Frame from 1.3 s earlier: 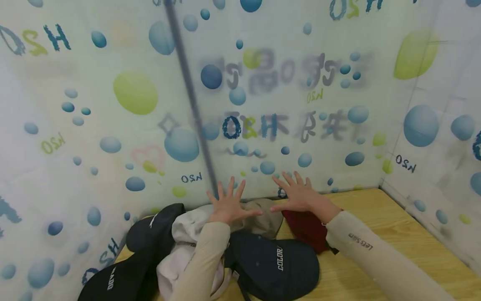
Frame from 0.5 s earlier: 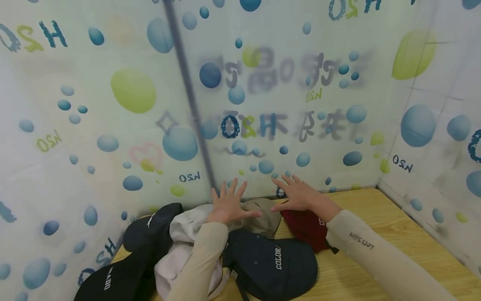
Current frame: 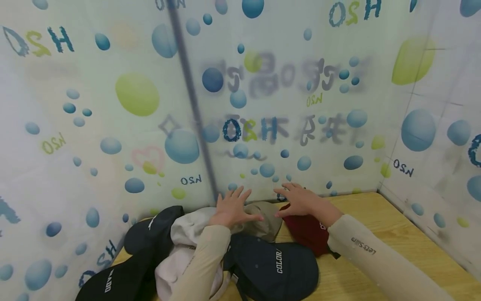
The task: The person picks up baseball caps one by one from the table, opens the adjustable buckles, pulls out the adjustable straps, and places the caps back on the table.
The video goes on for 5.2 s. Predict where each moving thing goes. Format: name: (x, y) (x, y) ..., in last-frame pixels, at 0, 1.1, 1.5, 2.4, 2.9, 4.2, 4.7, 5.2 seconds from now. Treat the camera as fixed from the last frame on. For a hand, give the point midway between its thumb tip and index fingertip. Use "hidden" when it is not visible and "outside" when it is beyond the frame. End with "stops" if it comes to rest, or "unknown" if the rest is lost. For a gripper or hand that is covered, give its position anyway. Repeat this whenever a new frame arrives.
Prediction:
dark red baseball cap: (308, 230) (311, 230) (314, 230) (316, 229) (318, 228) (300, 208) (287, 204) (281, 202)
left hand: (253, 203) (255, 208) (256, 209) (256, 211) (257, 212) (261, 213) (262, 208) (260, 192)
right hand: (271, 202) (277, 216) (278, 218) (281, 214) (286, 206) (296, 184) (288, 178) (282, 174)

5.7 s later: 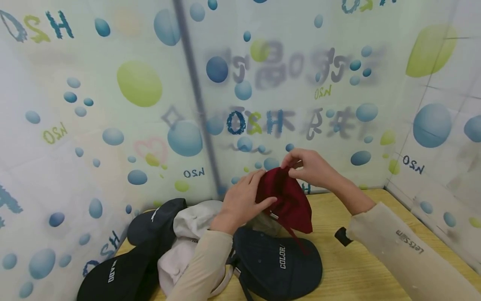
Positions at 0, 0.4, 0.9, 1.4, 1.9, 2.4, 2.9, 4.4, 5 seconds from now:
dark red baseball cap: (286, 198) (284, 198) (282, 200) (280, 204) (271, 199) (271, 188) (269, 183) (268, 175) (259, 174)
left hand: (266, 184) (264, 180) (257, 180) (257, 184) (255, 179) (253, 175) (250, 167) (244, 156) (235, 161)
right hand: (283, 169) (279, 167) (276, 166) (277, 174) (269, 195) (270, 207) (270, 193) (257, 146) (255, 148)

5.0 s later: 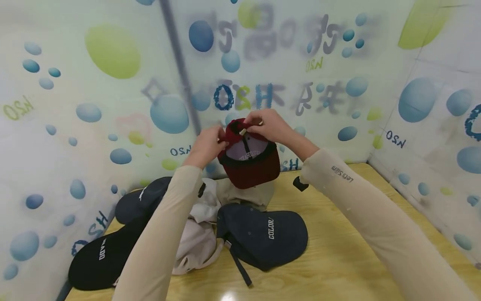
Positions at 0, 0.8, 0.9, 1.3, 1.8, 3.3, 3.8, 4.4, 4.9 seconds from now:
dark red baseball cap: (249, 154) (254, 161) (255, 161) (256, 161) (255, 162) (256, 163) (255, 163) (258, 165) (259, 165)
left hand: (224, 141) (234, 151) (235, 152) (238, 152) (236, 151) (232, 154) (231, 154) (235, 161) (236, 161)
right hand: (244, 127) (245, 143) (245, 144) (245, 144) (241, 146) (240, 150) (239, 153) (243, 157) (244, 158)

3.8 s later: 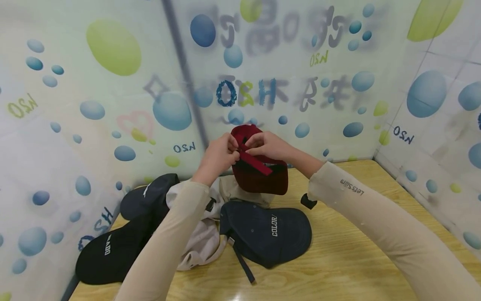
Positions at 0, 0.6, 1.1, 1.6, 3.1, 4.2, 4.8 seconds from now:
left hand: (233, 151) (238, 158) (238, 158) (238, 160) (233, 161) stops
right hand: (242, 150) (246, 154) (246, 155) (246, 156) (245, 164) stops

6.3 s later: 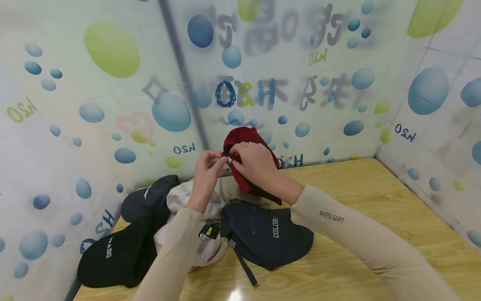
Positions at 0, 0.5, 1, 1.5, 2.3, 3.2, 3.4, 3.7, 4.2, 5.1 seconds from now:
dark red baseball cap: (252, 161) (250, 162) (249, 161) (249, 162) (250, 162) (251, 164) (251, 165) (251, 165) (259, 168) (286, 155)
left hand: (220, 158) (219, 160) (208, 156) (215, 154) (221, 160) (213, 160) (209, 161) (207, 162) (209, 161) (226, 174)
right hand: (227, 157) (226, 159) (228, 163) (230, 162) (230, 164) (233, 169) (234, 171) (238, 154) (251, 139) (282, 127)

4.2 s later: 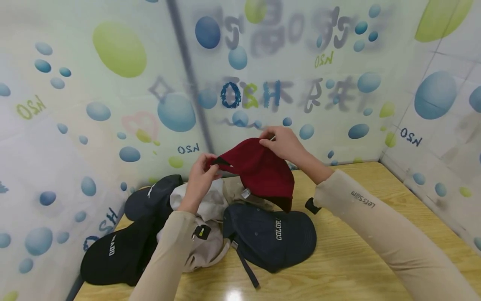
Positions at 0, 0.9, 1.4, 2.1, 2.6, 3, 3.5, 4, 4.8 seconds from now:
dark red baseball cap: (263, 170) (290, 157) (306, 155) (323, 156) (336, 160) (341, 170) (348, 176) (355, 179) (358, 177)
left hand: (213, 162) (230, 174) (229, 179) (227, 181) (228, 182) stops
right hand: (256, 140) (287, 128) (305, 126) (320, 126) (334, 130) (339, 142) (335, 151) (340, 155) (346, 157)

